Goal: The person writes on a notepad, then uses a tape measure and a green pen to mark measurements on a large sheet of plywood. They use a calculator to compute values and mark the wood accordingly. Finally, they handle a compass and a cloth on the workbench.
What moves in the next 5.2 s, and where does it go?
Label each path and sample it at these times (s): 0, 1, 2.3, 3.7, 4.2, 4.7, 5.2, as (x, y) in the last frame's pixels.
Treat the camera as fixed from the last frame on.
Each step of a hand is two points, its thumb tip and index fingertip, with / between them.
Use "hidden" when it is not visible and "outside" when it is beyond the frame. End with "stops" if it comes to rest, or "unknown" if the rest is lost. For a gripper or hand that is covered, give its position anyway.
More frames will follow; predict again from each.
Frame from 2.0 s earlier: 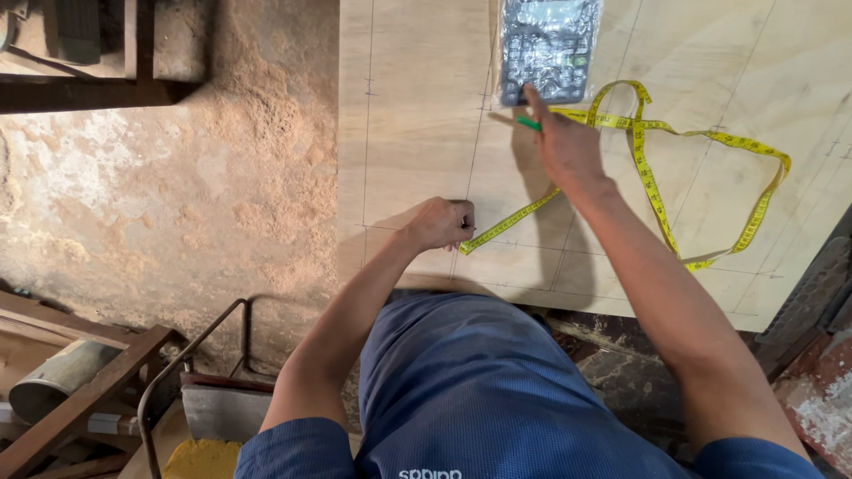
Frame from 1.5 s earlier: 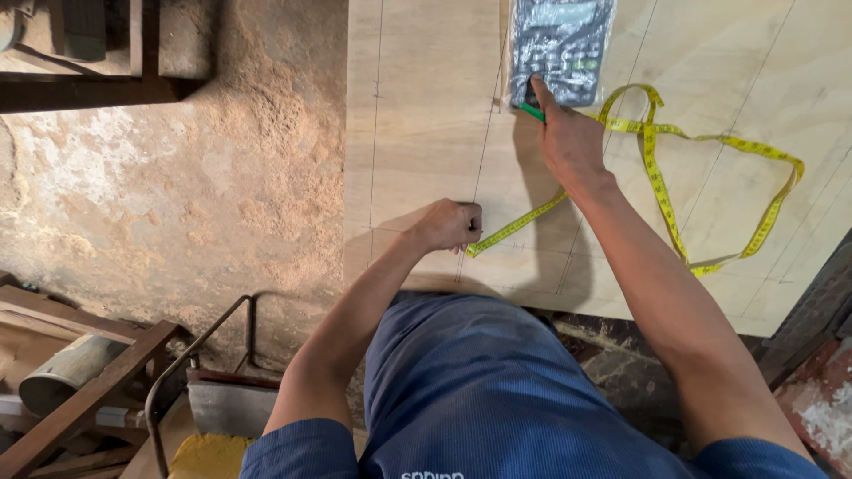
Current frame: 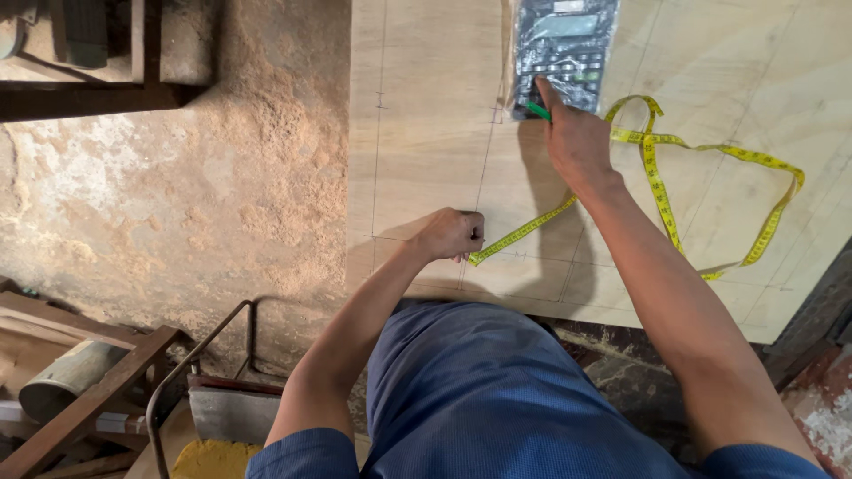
yellow measuring tape: (658, 189) (658, 190) (672, 204) (623, 245) (702, 260) (683, 255) (715, 274)
green pen: (538, 109) (559, 118) (551, 268) (840, 283) (833, 282) (769, 267) (575, 158)
left hand: (478, 243)/(473, 243) (481, 243)/(477, 243) (486, 258)/(489, 251) (373, 206)/(365, 207) (366, 212)/(365, 210) (369, 216)/(375, 214) (378, 216)/(376, 214)
right hand: (544, 120)/(538, 80) (563, 128)/(562, 88) (523, 275)/(522, 245) (798, 276)/(807, 280) (810, 274)/(819, 274) (752, 235)/(756, 227) (574, 144)/(572, 109)

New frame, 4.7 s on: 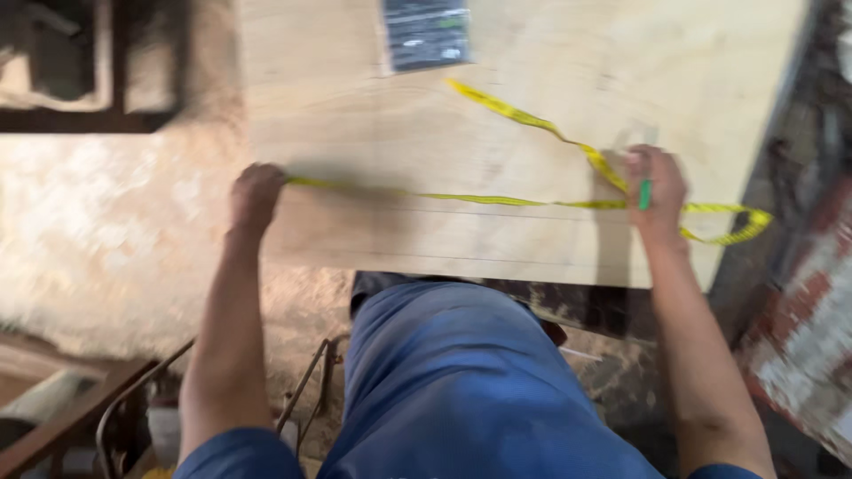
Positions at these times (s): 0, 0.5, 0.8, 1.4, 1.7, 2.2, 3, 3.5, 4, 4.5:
yellow measuring tape: (592, 204) (596, 198) (588, 207) (578, 177) (576, 181) (586, 187) (583, 222) (582, 258) (559, 270) (550, 281)
green pen: (644, 184) (385, 69) (373, 66) (343, 21) (336, 17) (347, 27) (577, 61) stops
left hand: (279, 184)/(286, 184) (279, 177)/(277, 175) (280, 183)/(279, 179) (277, 175)/(274, 172) (277, 177)/(275, 175) (278, 179)/(276, 177) (397, 210)/(398, 203) (484, 217)/(484, 216) (491, 214)/(488, 210) (478, 249)/(491, 246)
right hand: (630, 158)/(633, 151) (451, 90)/(442, 55) (457, 102)/(442, 62) (443, 93)/(427, 44) (433, 79)/(422, 46) (442, 93)/(427, 53) (464, 181)/(480, 147) (488, 247)/(490, 245) (489, 257)/(495, 256) (485, 266)/(489, 264)

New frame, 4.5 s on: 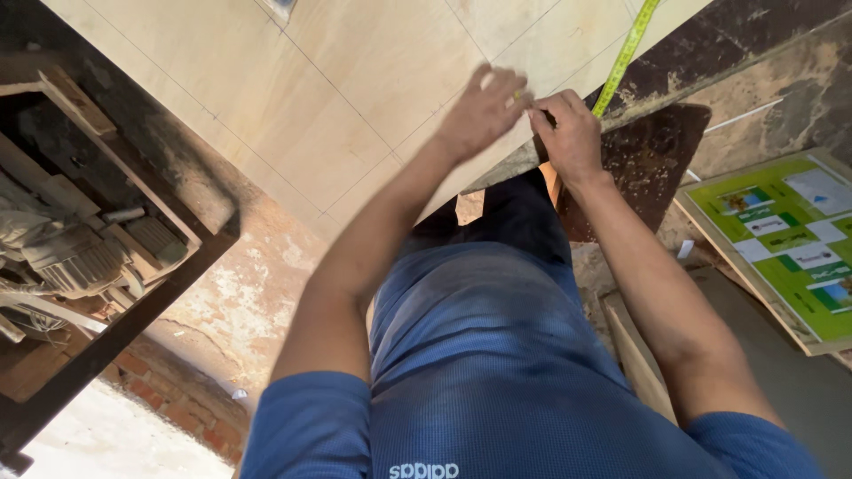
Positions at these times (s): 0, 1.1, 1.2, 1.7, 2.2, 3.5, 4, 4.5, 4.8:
yellow measuring tape: (623, 60) outside outside outside outside outside outside outside outside
left hand: (512, 100)/(524, 84) (559, 93)/(541, 59) (588, 36)/outside outside outside (388, 112)/(398, 112) stops
right hand: (534, 111)/(538, 105) (632, 16)/(638, 15) outside outside (649, 26)/(647, 25) outside outside outside outside

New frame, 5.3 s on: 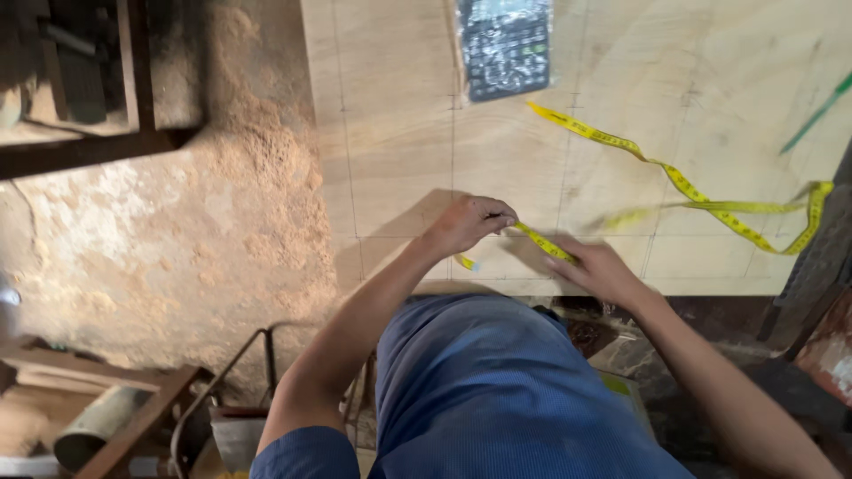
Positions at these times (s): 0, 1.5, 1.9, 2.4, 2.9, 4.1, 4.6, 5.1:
yellow measuring tape: (712, 206) (668, 255) (671, 266) (684, 292) (769, 250) (734, 295) (687, 278) (681, 294)
left hand: (509, 220)/(513, 217) (666, 230)/(664, 229) (668, 236)/(669, 232) (693, 261)/(735, 247) (769, 233)/(776, 227) unknown
right hand: (560, 263)/(560, 242) (673, 275)/(674, 271) (671, 290)/(673, 288) (688, 279)/(690, 280) (765, 240)/(776, 237) (738, 283)/(745, 285) (655, 284)/(662, 287) (660, 306)/(657, 302)

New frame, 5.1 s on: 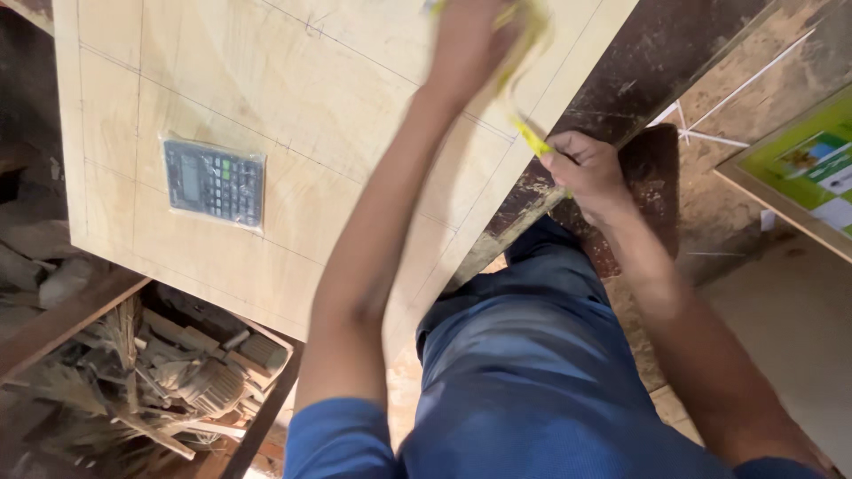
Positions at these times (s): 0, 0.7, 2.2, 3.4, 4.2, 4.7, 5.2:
yellow measuring tape: (530, 136) (446, 216) (363, 223) (320, 174) (358, 86) (336, 117) (354, 142)
green pen: hidden outside outside outside outside (211, 10) (206, 3)
left hand: (486, 43)/(477, 26) (376, 277)/(371, 275) (372, 268)/(368, 270) (371, 265)/(366, 267) (347, 193)/(336, 170) (328, 190)/(315, 175) (328, 189)/(317, 173)
right hand: (542, 157)/(539, 155) (334, 204)/(313, 183) (293, 213)/(254, 212) (323, 81)/(304, 49) outside (188, 29)/(184, 23) (184, 28)/(185, 28)

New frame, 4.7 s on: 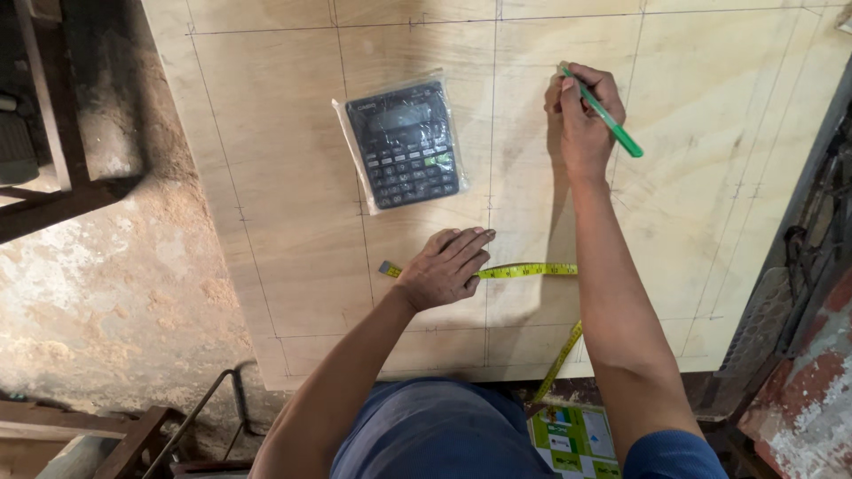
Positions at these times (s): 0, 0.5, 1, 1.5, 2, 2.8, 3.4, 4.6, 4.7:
yellow measuring tape: (566, 270) (556, 297) (551, 290) (550, 294) (549, 286) (541, 364) (539, 362) (548, 297) (549, 296)
green pen: (602, 112) (608, 107) (613, 96) (617, 102) (629, 96) (450, 244) (437, 243) (607, 133) (619, 119)
left hand: (476, 273)/(483, 253) (477, 271)/(484, 252) (475, 274)/(483, 251) (477, 274)/(483, 254) (475, 275)/(481, 253) (477, 282)/(473, 268) (475, 282)/(482, 267) (474, 281)/(484, 253) (475, 278)/(483, 254)
right hand: (569, 82)/(571, 73) (566, 74)/(565, 74) (574, 67)/(574, 66) (582, 69)/(580, 67) (576, 70)/(576, 74) (445, 215)/(427, 176) (432, 210)/(407, 180) (576, 91)/(582, 84) (576, 86)/(580, 82)

